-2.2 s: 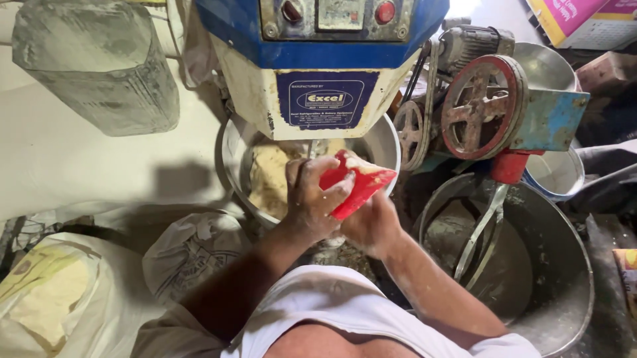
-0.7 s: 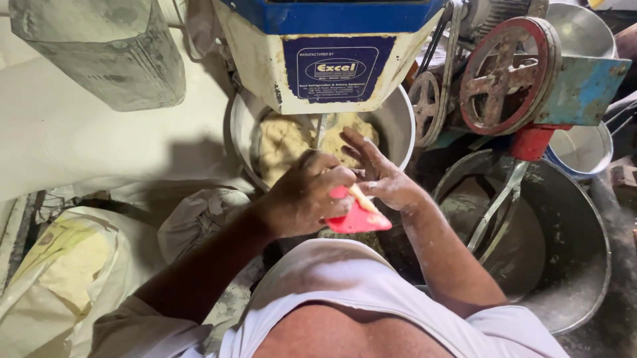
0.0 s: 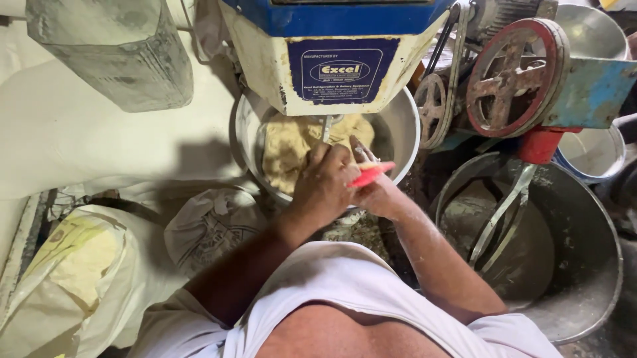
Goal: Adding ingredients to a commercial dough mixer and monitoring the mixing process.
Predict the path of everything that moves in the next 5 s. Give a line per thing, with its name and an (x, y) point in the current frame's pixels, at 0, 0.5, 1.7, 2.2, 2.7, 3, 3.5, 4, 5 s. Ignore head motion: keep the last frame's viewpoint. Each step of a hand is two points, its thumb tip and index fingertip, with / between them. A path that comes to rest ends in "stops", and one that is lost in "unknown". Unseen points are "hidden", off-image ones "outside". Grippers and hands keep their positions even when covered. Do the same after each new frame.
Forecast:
red plastic dough scraper: (368, 174) (323, 157) (345, 161) (343, 170) (298, 134) (265, 143) (272, 185) (341, 181) (347, 173)
left hand: (360, 183)/(353, 176) (319, 169)/(318, 155) (345, 171)/(338, 160) (350, 173)/(342, 168) (304, 141)/(298, 139) (272, 148)/(261, 147) (276, 187)/(265, 182) (342, 189)/(337, 176) (349, 182)/(346, 175)
right hand: (340, 202)/(334, 166) (359, 175)/(345, 174) (385, 165)/(353, 144) (366, 145)/(362, 155) (347, 188)/(331, 190) (349, 180)/(343, 190) (341, 153)/(340, 170) (378, 145)/(320, 156) (341, 220)/(327, 190)

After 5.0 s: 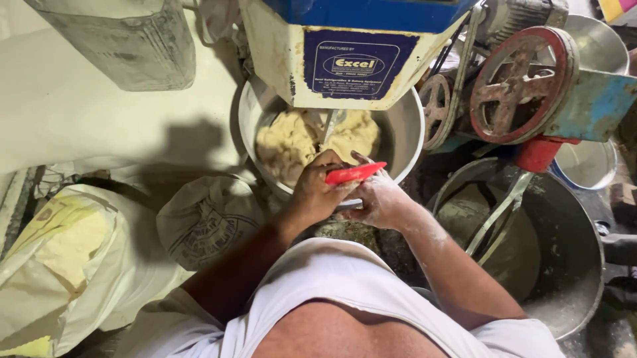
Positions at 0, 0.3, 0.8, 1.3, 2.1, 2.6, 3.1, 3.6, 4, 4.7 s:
red plastic dough scraper: (354, 173) (339, 171) (337, 169) (334, 157) (362, 171) (377, 177) (364, 148) (444, 206) (454, 181) (420, 157)
left hand: (356, 183)/(352, 175) (338, 181)/(334, 175) (331, 180)/(334, 164) (333, 167)/(330, 160) (358, 181)/(354, 173) (368, 185)/(368, 179) (362, 159)/(362, 151) (434, 215)/(441, 206) (445, 189)/(463, 183) (415, 168)/(415, 165)
right hand: (344, 220)/(332, 189) (346, 226)/(339, 196) (346, 213)/(335, 188) (337, 212)/(335, 199) (345, 215)/(338, 185) (345, 221)/(343, 200) (501, 136)/(457, 112) (615, 161)/(541, 102) (622, 183)/(555, 126) (387, 240)/(395, 230)

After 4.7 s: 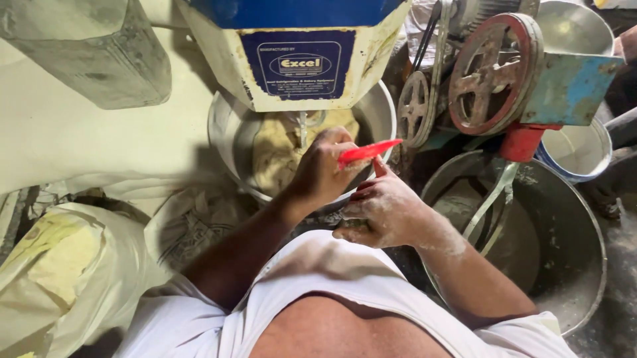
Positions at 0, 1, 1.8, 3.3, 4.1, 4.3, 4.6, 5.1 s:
red plastic dough scraper: (368, 151) (331, 138) (302, 130) (364, 196) (332, 165) (341, 171) (347, 182) (326, 160)
left hand: (364, 163)/(364, 159) (327, 152)/(326, 145) (306, 139)/(301, 136) (354, 208)/(360, 203) (327, 174)/(326, 160) (328, 180)/(333, 166) (342, 188)/(339, 177) (326, 172)/(317, 159)
right hand: (339, 236)/(349, 226) (343, 196)/(336, 187) (329, 179)/(322, 174) (406, 130)/(340, 121) (397, 140)/(406, 152) (389, 139)/(398, 148) (388, 126)/(363, 137) (390, 146)/(319, 124)

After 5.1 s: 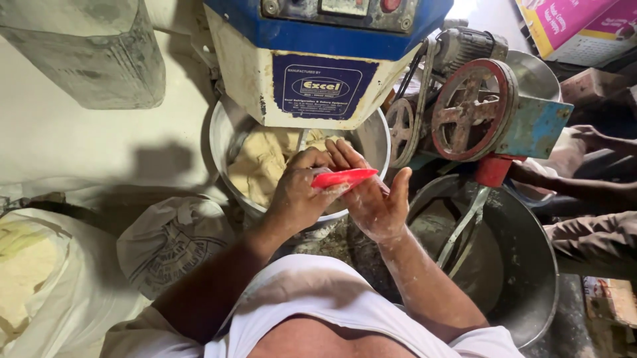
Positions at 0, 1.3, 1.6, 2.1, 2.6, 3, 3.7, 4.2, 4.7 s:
red plastic dough scraper: (344, 178) (298, 158) (255, 156) (248, 176) (293, 176) (291, 168) (343, 174) (326, 158) (330, 162)
left hand: (344, 190)/(335, 176) (304, 159)/(299, 151) (261, 159)/(259, 154) (255, 175)/(253, 171) (292, 166)/(292, 159) (291, 159)/(291, 155) (343, 183)/(341, 175) (329, 164)/(324, 162) (331, 173)/(327, 170)
right hand: (414, 170)/(338, 143) (322, 178)/(320, 186) (310, 192)/(303, 200) (314, 179)/(313, 178) (311, 154)/(305, 155) (313, 204)/(304, 205) (403, 166)/(344, 153) (352, 219)/(340, 192) (336, 227)/(333, 205)

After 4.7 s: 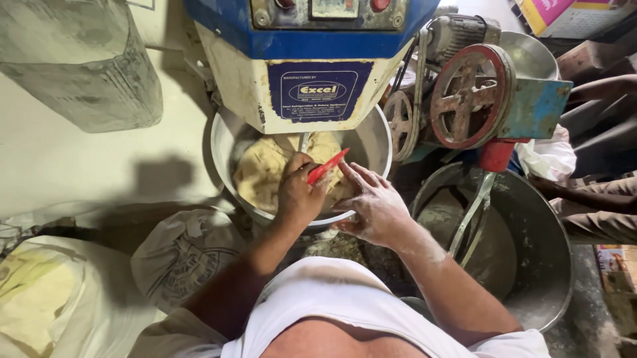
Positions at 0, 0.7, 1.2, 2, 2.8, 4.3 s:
red plastic dough scraper: (326, 167) (312, 173) (323, 176) (361, 201) (347, 189) (317, 176)
left hand: (328, 178)/(324, 176) (312, 184)/(310, 175) (326, 184)/(319, 176) (360, 205)/(356, 200) (348, 188)/(336, 183) (307, 191)/(310, 180)
right hand: (339, 231)/(334, 210) (339, 222)/(335, 182) (404, 178)/(394, 189) (405, 165)/(386, 175) (402, 188)/(356, 169) (340, 232)/(334, 206)

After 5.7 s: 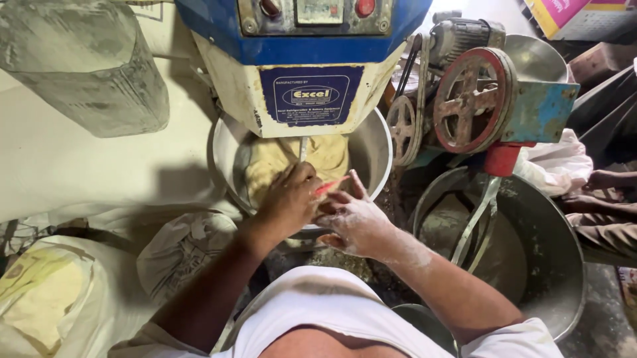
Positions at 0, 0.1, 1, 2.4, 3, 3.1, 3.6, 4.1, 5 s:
red plastic dough scraper: (328, 187) (347, 199) (303, 165) (291, 204) (311, 170) (328, 164) (355, 185) (343, 186) (339, 183)
left hand: (319, 198)/(320, 186) (335, 206)/(337, 197) (300, 170)/(291, 157) (285, 208)/(277, 203) (312, 179)/(312, 173) (332, 183)/(327, 165) (306, 169)/(310, 164) (317, 179)/(319, 168) (302, 203)/(304, 194)
right hand: (326, 247)/(317, 223) (324, 248)/(318, 225) (326, 170)/(321, 168) (320, 203)/(290, 187) (338, 205)/(322, 177) (345, 190)/(324, 166) (365, 189)/(357, 187) (345, 189)/(345, 182) (348, 182)/(342, 184)

